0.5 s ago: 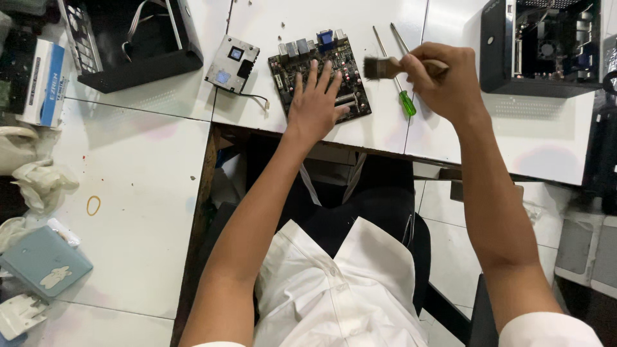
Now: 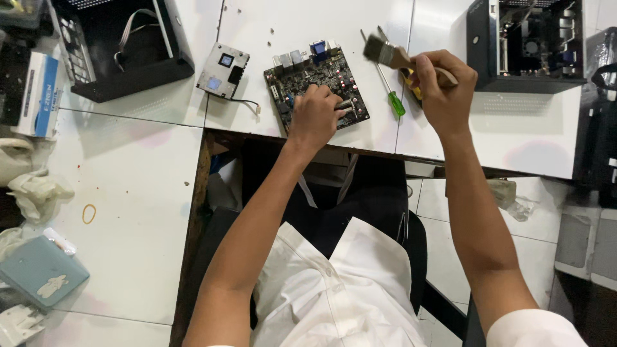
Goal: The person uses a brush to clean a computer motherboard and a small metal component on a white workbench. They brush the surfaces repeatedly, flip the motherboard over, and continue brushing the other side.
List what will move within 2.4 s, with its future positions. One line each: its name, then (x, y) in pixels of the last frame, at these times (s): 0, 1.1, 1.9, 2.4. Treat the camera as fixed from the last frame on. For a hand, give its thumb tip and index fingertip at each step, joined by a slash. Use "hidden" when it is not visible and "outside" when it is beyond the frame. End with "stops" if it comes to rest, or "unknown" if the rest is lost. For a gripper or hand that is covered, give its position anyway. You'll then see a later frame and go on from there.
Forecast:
black computer motherboard: (317, 87) (324, 52) (328, 88) (325, 86)
wooden-handled paintbrush: (408, 62) (456, 46) (397, 79) (372, 80)
left hand: (343, 113)/(340, 101) (299, 54)/(300, 48) (311, 87)/(279, 87) (315, 99)/(303, 90)
right hand: (419, 57)/(411, 64) (484, 55)/(466, 56) (407, 76)/(404, 72) (376, 83)/(371, 78)

